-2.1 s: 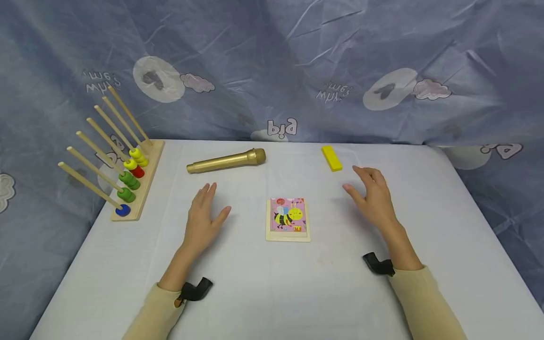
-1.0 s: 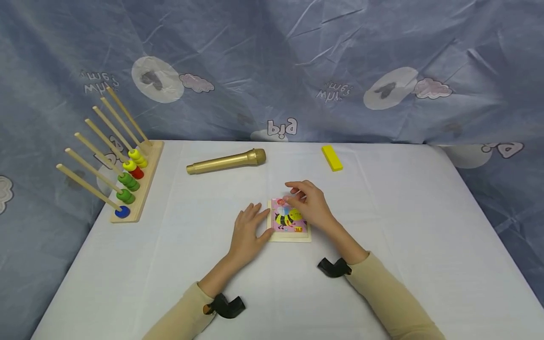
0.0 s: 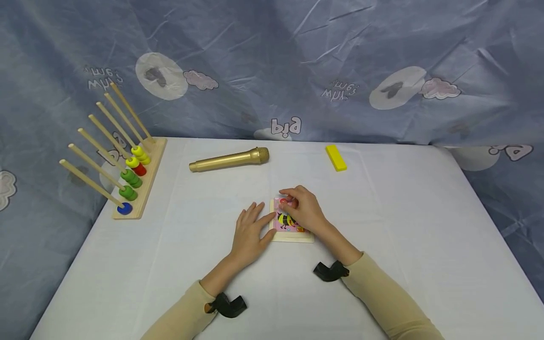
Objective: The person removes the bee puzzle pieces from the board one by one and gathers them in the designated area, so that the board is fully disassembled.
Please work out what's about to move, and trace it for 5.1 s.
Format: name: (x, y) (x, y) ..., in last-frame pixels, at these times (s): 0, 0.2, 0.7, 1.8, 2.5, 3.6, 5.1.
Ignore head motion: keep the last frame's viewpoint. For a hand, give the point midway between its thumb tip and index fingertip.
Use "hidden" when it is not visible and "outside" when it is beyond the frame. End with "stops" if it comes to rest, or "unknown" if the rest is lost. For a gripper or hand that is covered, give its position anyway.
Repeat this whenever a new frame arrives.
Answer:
pink corner puzzle piece with red flower: (280, 199) (280, 199) (279, 202) (278, 200) (333, 187) (332, 194) (332, 194)
right hand: (286, 200) (286, 201) (287, 202) (287, 199) (343, 186) (344, 186) (297, 202)

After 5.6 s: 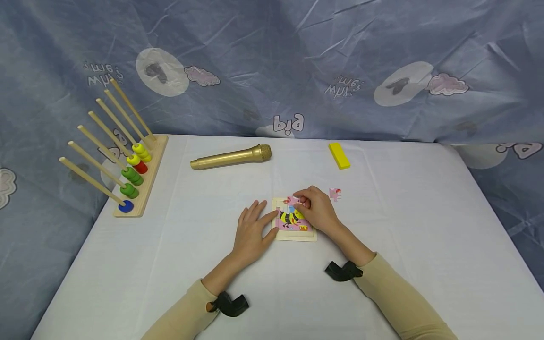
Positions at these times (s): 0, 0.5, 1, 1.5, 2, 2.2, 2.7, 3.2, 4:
pink edge puzzle piece: (292, 200) (291, 200) (293, 201) (310, 187) (354, 185) (353, 189) (350, 192) stops
right hand: (300, 202) (300, 201) (302, 201) (321, 185) (365, 182) (364, 185) (362, 189) (365, 187) (315, 196)

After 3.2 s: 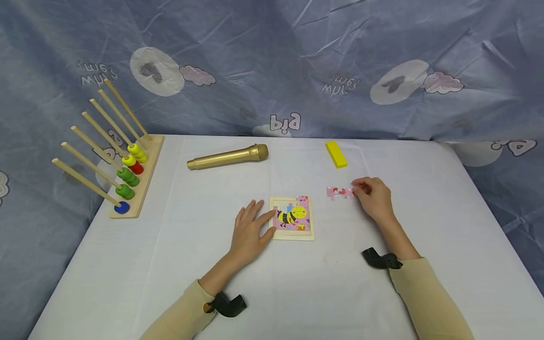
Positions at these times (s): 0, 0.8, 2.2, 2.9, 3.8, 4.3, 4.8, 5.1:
pink corner puzzle piece with yellow tab: (303, 200) (303, 200) (303, 201) (309, 194) (369, 186) (365, 191) stops
right hand: (361, 185) (312, 195) (308, 203) (318, 191) (379, 183) (375, 190) (369, 184) (333, 190)

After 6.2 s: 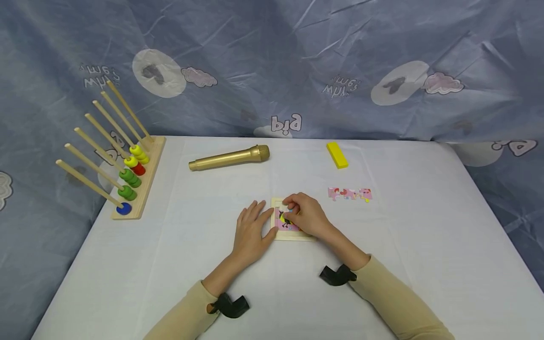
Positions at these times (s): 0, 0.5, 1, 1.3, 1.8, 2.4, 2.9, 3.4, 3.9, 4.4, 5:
puzzle piece with bee tail: (280, 213) (280, 213) (281, 212) (283, 212) (295, 200) (340, 196) (336, 203) stops
right hand: (290, 211) (290, 213) (290, 212) (290, 211) (305, 197) (350, 194) (347, 201) (345, 203) (346, 204) (341, 197) (298, 207)

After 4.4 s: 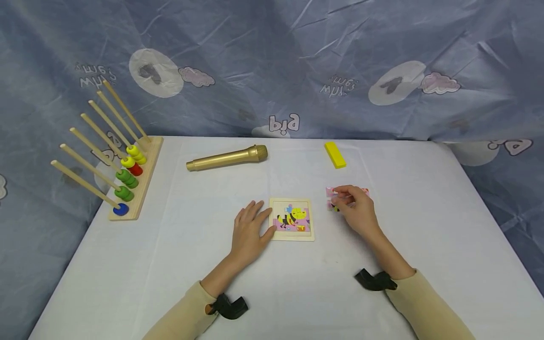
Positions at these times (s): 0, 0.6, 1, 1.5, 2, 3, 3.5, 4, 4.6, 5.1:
puzzle piece with blue bee wings: (290, 213) (290, 213) (291, 212) (291, 212) (291, 211) (313, 198) (357, 197) (351, 204) stops
right hand: (339, 197) (296, 207) (296, 210) (298, 215) (299, 214) (322, 195) (366, 195) (360, 202) stops

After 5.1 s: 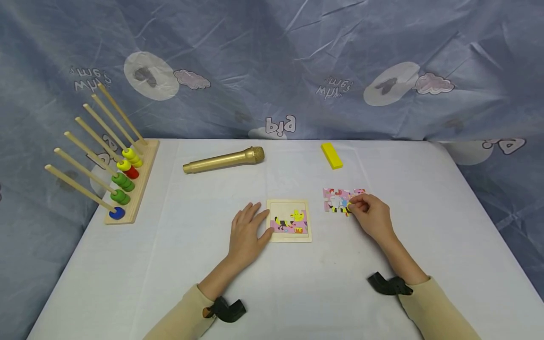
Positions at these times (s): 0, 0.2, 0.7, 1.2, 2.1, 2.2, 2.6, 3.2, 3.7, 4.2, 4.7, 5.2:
puzzle piece with yellow bee face: (298, 215) (298, 215) (298, 215) (298, 215) (299, 215) (299, 215) (299, 214) (300, 213) (327, 196) (373, 197) (361, 203) (360, 206)
right hand: (358, 205) (358, 204) (344, 196) (305, 210) (302, 215) (302, 216) (303, 215) (304, 211) (334, 193) (380, 195) (370, 201) (372, 205)

